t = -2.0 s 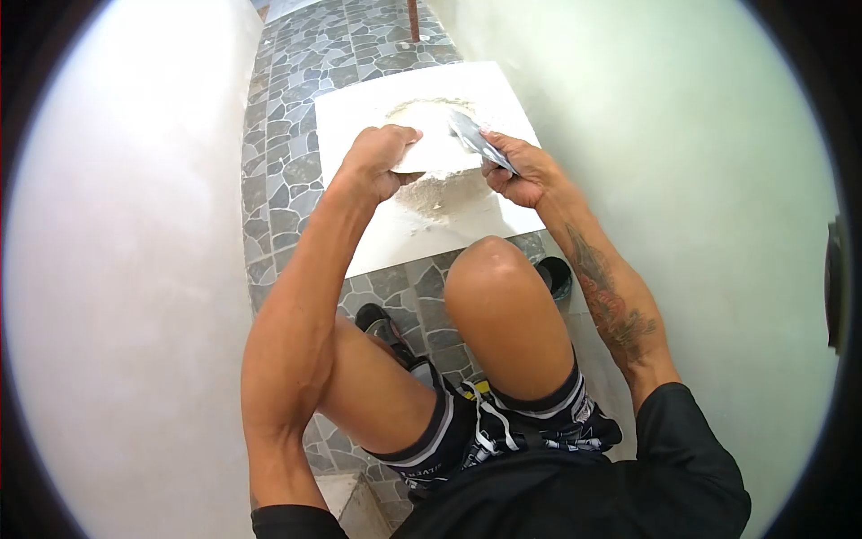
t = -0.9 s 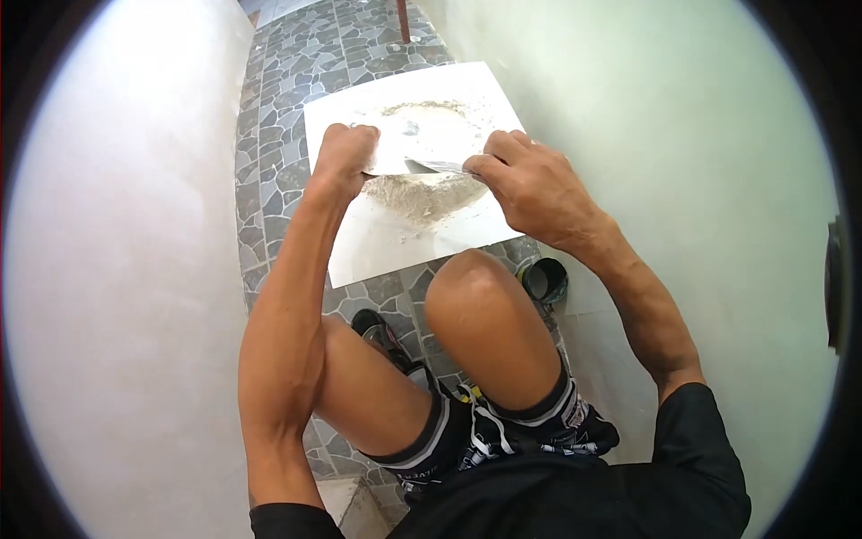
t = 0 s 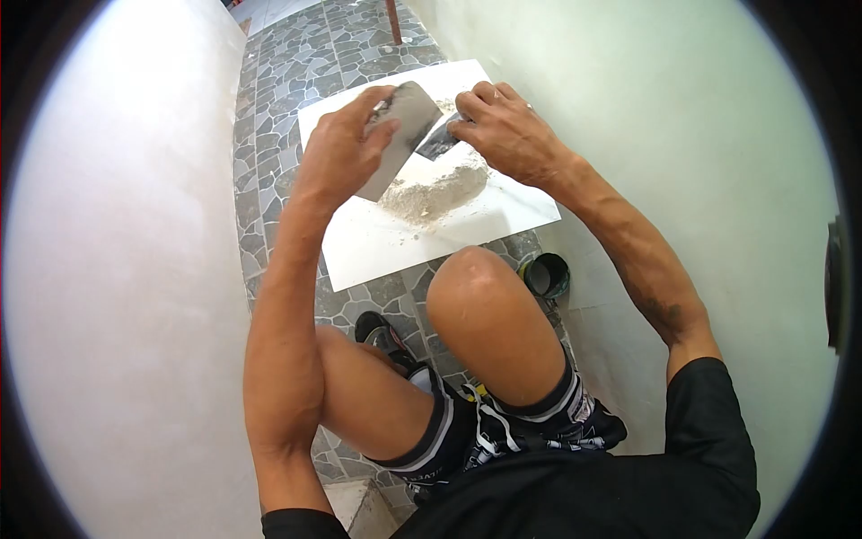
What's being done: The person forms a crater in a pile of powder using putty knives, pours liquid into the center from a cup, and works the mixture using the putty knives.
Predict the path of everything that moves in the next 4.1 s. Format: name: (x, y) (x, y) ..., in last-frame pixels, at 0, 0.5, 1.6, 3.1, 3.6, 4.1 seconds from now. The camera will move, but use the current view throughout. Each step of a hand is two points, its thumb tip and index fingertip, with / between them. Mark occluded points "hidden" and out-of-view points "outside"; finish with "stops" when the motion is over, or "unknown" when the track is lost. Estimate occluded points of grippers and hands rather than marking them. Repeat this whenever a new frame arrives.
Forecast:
wide light-gray plaster-coated putty knife: (396, 137) (402, 129) (357, 144) (340, 160) stops
small dark steel putty knife with black grip: (442, 139) (497, 101) (510, 152) (522, 138) (500, 128) (487, 137)
left hand: (394, 123)/(390, 93) (389, 132)/(387, 111) (331, 111)/(321, 106) (318, 130)/(301, 130) stops
right hand: (469, 133)/(467, 131) (535, 107)/(524, 99) (512, 142)/(508, 143) (534, 131)/(530, 134) (504, 116)/(495, 114) (496, 121)/(499, 117)

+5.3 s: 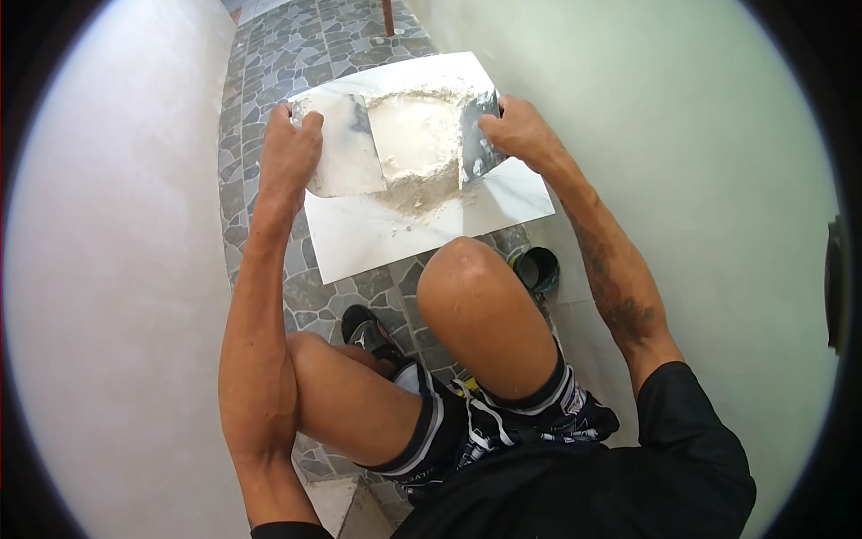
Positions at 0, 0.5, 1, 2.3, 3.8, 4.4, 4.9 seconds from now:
wide light-gray plaster-coated putty knife: (339, 143) (428, 110) (389, 114) (431, 111) (445, 108) (406, 120) (459, 125)
small dark steel putty knife with black grip: (480, 139) (458, 125) (545, 187) (490, 146) (493, 162) (476, 189) (473, 160)
left hand: (319, 108)/(296, 107) (426, 98)/(404, 79) (378, 87)/(360, 65) (428, 106)/(420, 82) (438, 113)/(434, 91) (404, 103)/(396, 78) (454, 125)/(451, 102)
right hand: (486, 121)/(491, 123) (460, 111)/(470, 111) (555, 178)/(556, 181) (507, 133)/(504, 135) (505, 158)/(504, 154) (490, 184)/(488, 181) (483, 151)/(476, 147)

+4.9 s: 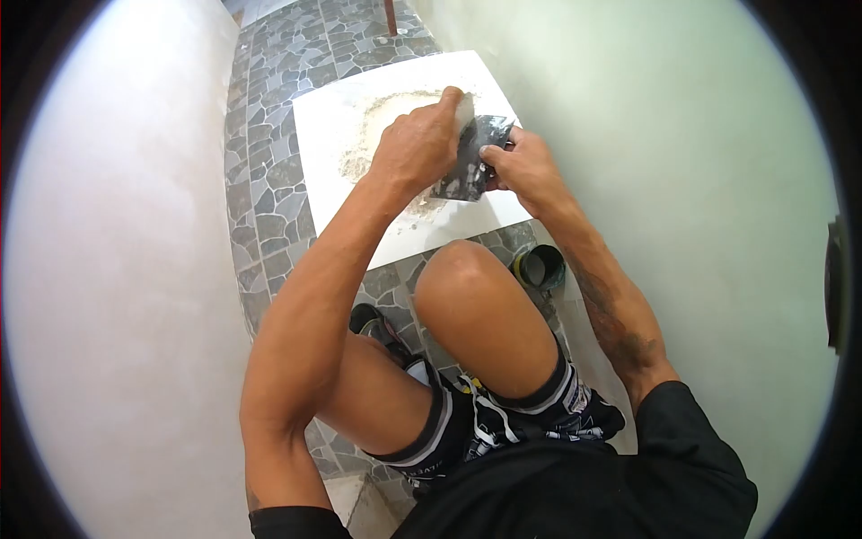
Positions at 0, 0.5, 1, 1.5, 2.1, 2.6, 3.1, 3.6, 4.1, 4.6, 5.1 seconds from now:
wide light-gray plaster-coated putty knife: (461, 124) (363, 117) (335, 121) (317, 129) (359, 130) (410, 125) (450, 144) (378, 115) (362, 115) (389, 117) (404, 104)
small dark steel putty knife with black grip: (475, 159) (516, 95) (488, 85) (489, 93) (482, 159) (437, 180) (436, 179) (534, 161) (507, 126) (486, 117) (490, 95)
left hand: (455, 125)/(452, 101) (350, 89)/(334, 69) (318, 91)/(304, 82) (296, 101)/(282, 96) (345, 102)/(334, 85) (406, 119)/(404, 92) (439, 148)/(453, 125) (375, 101)/(364, 76) (353, 87)/(341, 70) (382, 88)/(368, 74) (396, 83)/(381, 65)
right hand: (485, 150)/(478, 146) (523, 80)/(527, 85) (487, 69)/(488, 72) (490, 76)/(490, 75) (503, 144)/(504, 143) (469, 162)/(462, 162) (462, 157)/(452, 158) (553, 144)/(549, 142) (522, 111)/(521, 109) (491, 103)/(490, 106) (500, 78)/(489, 83)

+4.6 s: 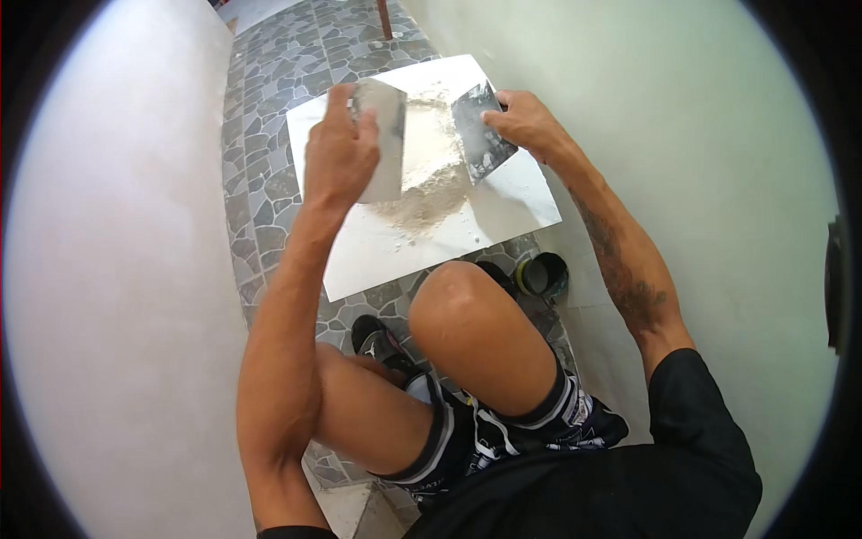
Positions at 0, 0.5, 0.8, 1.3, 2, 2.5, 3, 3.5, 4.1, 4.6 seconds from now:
wide light-gray plaster-coated putty knife: (381, 139) (396, 124) (338, 139) (317, 145) (296, 147) (279, 153) (262, 160) (235, 168) (221, 169) (201, 177)
small dark steel putty knife with black grip: (482, 131) (485, 109) (498, 81) (444, 81) (394, 79) (392, 63) (358, 101) (323, 148) (330, 158) (308, 207)
left hand: (372, 109)/(358, 93) (387, 103)/(371, 83) (312, 111)/(293, 97) (289, 118)/(281, 115) (267, 122)/(259, 120) (248, 131)/(242, 128) (227, 139)/(225, 139) (196, 151)/(196, 150) (179, 157)/(178, 157) (158, 171)/(158, 171)
right hand: (487, 116)/(486, 119) (495, 91)/(485, 96) (500, 63)/(504, 70) (439, 68)/(441, 69) (386, 70)/(380, 69) (385, 51)/(380, 50) (340, 93)/(342, 92) (314, 143)/(310, 144) (331, 128)/(331, 137) (305, 187)/(299, 194)

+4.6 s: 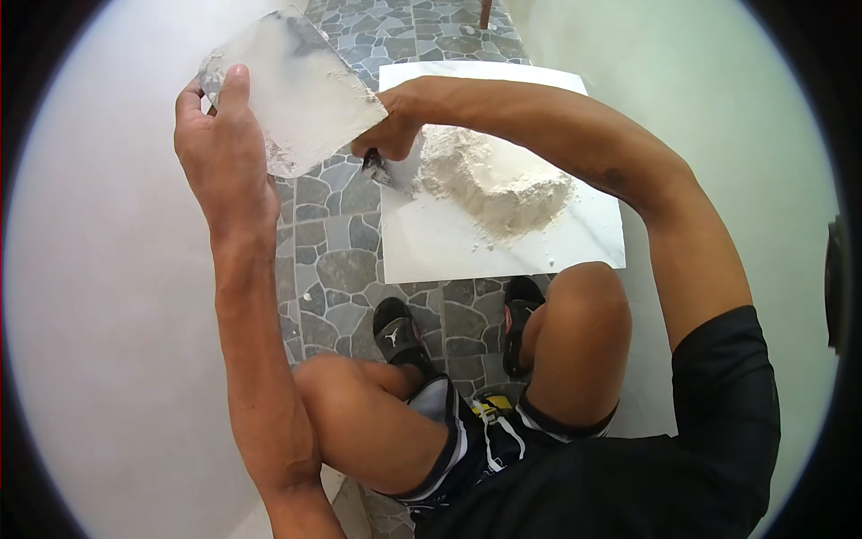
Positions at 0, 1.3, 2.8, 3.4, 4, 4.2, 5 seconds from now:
wide light-gray plaster-coated putty knife: (292, 94) (387, 128) (468, 101) (494, 119) (599, 151) (586, 135) (583, 164)
small dark steel putty knife with black grip: (388, 172) (511, 158) (625, 205) (585, 211) (597, 179) (612, 188) (583, 217)
left hand: (240, 66)/(233, 70) (354, 82)/(333, 69) (468, 67)/(432, 31) (502, 90)/(483, 45) (592, 157)/(597, 114) (580, 146)/(585, 103) (585, 163)/(598, 124)
right hand: (392, 149)/(381, 155) (539, 124)/(530, 130) (641, 195)/(636, 195) (601, 208)/(597, 205) (610, 170)/(599, 168) (629, 182)/(619, 177) (599, 212)/(590, 213)

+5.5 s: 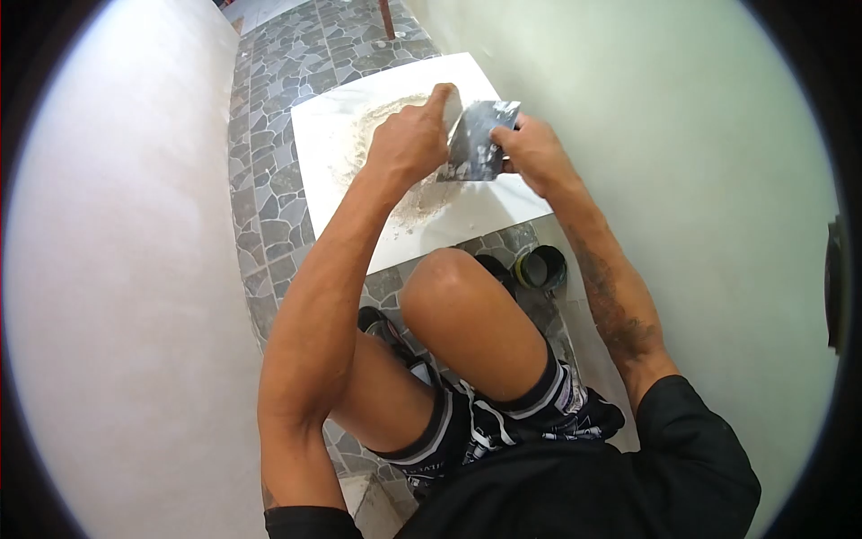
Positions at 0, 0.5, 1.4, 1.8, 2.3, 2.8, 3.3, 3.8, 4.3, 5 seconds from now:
wide light-gray plaster-coated putty knife: (448, 116) (362, 130) (348, 128) (341, 128) (345, 127) (407, 120) (440, 88) (407, 103) (432, 115) (427, 96)
small dark steel putty knife with black grip: (478, 141) (504, 94) (462, 87) (479, 79) (490, 106) (479, 111) (468, 100) (508, 167) (480, 139) (476, 114)
left hand: (441, 126)/(445, 91) (352, 108)/(327, 89) (333, 106)/(309, 94) (324, 107)/(301, 96) (328, 103)/(300, 91) (398, 98)/(377, 71) (438, 92)/(422, 63) (401, 83)/(380, 55) (431, 96)/(416, 64) (425, 85)/(410, 52)
right hand: (490, 129)/(480, 128) (505, 76)/(509, 81) (455, 78)/(455, 75) (472, 64)/(477, 67) (492, 91)/(493, 98) (476, 96)/(472, 103) (468, 82)/(464, 91) (516, 152)/(509, 153) (486, 125)/(479, 130) (480, 102)/(478, 109)

